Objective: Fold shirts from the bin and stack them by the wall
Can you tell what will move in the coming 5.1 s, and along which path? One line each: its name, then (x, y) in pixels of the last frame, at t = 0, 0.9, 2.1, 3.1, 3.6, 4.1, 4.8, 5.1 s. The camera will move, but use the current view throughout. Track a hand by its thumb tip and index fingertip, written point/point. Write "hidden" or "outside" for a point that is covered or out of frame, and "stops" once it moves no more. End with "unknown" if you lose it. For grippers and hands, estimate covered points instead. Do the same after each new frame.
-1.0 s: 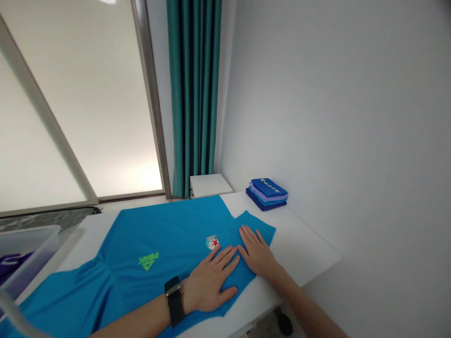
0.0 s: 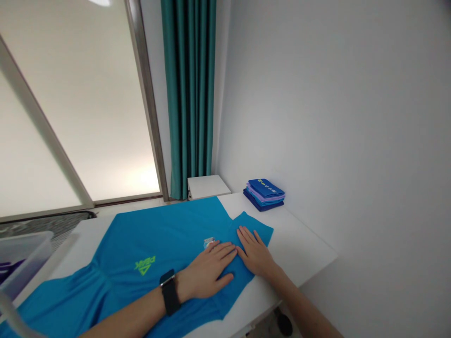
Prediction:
left hand: (234, 277)/(240, 252) (233, 222)/(234, 219) (234, 221)/(235, 216) (235, 225)/(238, 220) (234, 224)/(238, 220) (235, 223)/(238, 219) (219, 230)/(222, 233) (217, 227)/(220, 231)

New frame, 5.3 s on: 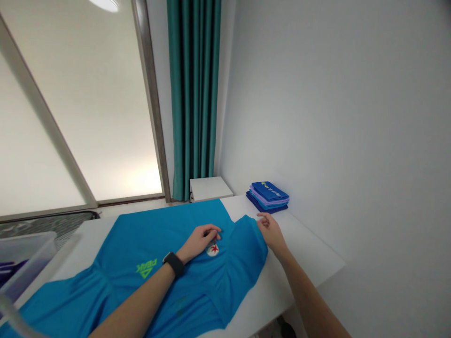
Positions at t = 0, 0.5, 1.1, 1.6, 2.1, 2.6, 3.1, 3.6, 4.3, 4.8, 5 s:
left hand: (219, 230)/(221, 234) (210, 222)/(216, 221) (220, 230)/(224, 227) (197, 238)/(200, 234) (194, 237)/(197, 236) (191, 238)/(194, 236) (190, 237)/(193, 234) (189, 236)/(192, 233) (186, 238)/(189, 238) (199, 246)/(203, 232) (200, 248)/(202, 232)
right hand: (258, 222)/(256, 217) (219, 227)/(216, 221) (239, 224)/(234, 218) (237, 227)/(231, 221) (225, 222)/(226, 223) (227, 223)/(228, 223) (216, 219)/(214, 219) (213, 217)/(213, 217) (218, 218)/(218, 216) (205, 232)/(207, 219) unknown

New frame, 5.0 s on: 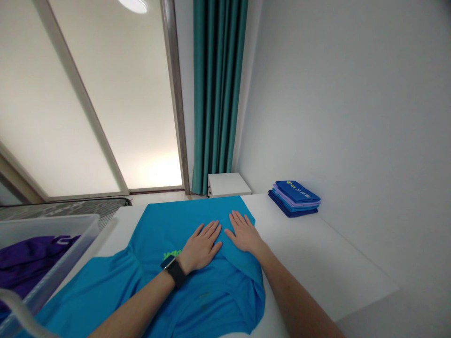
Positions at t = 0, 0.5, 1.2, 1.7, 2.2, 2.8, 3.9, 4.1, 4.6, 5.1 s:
left hand: (222, 243)/(224, 228) (222, 244)/(223, 227) (222, 244)/(224, 227) (232, 252)/(237, 244) (231, 257)/(236, 239) (233, 255)/(238, 237) (240, 269)/(243, 272) (242, 272)/(243, 272) (251, 284)/(254, 280) (256, 283)/(253, 282)

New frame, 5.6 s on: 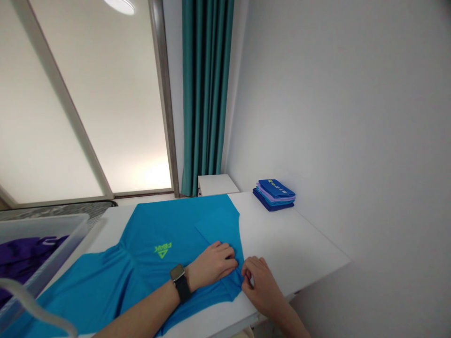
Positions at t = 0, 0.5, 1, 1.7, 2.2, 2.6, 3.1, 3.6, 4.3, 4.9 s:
left hand: (235, 270)/(232, 269) (234, 271)/(234, 270) (229, 263)/(232, 261) (181, 262)/(187, 241) (184, 250)/(189, 231) (184, 253)/(187, 234) (184, 253)/(187, 234) (193, 246)/(196, 231) (201, 228)/(204, 222) (199, 227)/(201, 222)
right hand: (251, 280)/(244, 279) (251, 276)/(247, 281) (249, 258)/(238, 257) (210, 251)/(208, 235) (208, 242)/(208, 227) (210, 248)/(209, 232) unknown

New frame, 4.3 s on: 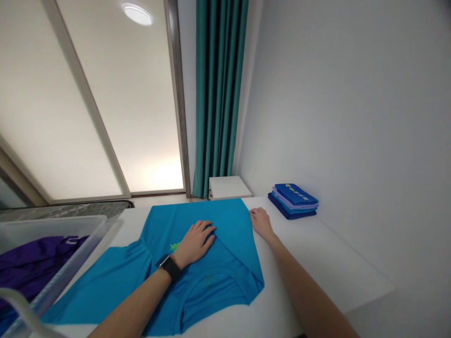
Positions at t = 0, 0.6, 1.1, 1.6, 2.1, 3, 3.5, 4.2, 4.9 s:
left hand: (215, 236)/(217, 229) (212, 234)/(214, 228) (212, 234)/(214, 228) (212, 234)/(215, 228) (211, 235)/(214, 229) (210, 235)/(213, 227) (209, 235)/(213, 226) (215, 239)/(218, 227) (218, 255)/(224, 233)
right hand: (252, 213)/(249, 214) (248, 214)/(249, 216) (252, 214)/(251, 217) (236, 217)/(235, 207) (235, 214)/(234, 206) (233, 208)/(231, 205) (221, 226)/(224, 215) (229, 222)/(233, 212) (223, 229)/(228, 215)

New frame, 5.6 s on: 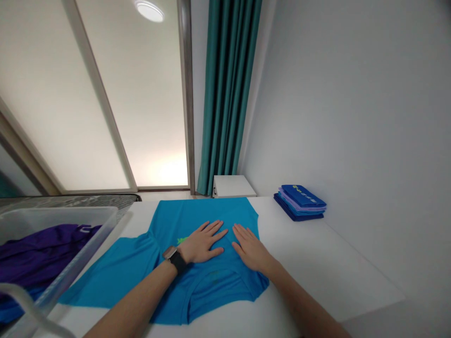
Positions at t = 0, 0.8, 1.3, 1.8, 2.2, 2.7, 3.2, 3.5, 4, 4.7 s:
right hand: (233, 243)/(232, 228) (236, 253)/(232, 236) (233, 266)/(230, 243) (231, 268)/(230, 244) (232, 267)/(230, 243) (244, 228)/(249, 216) (242, 227)/(250, 216) (243, 227)/(249, 216) (212, 240)/(213, 223) (188, 257)/(182, 244)

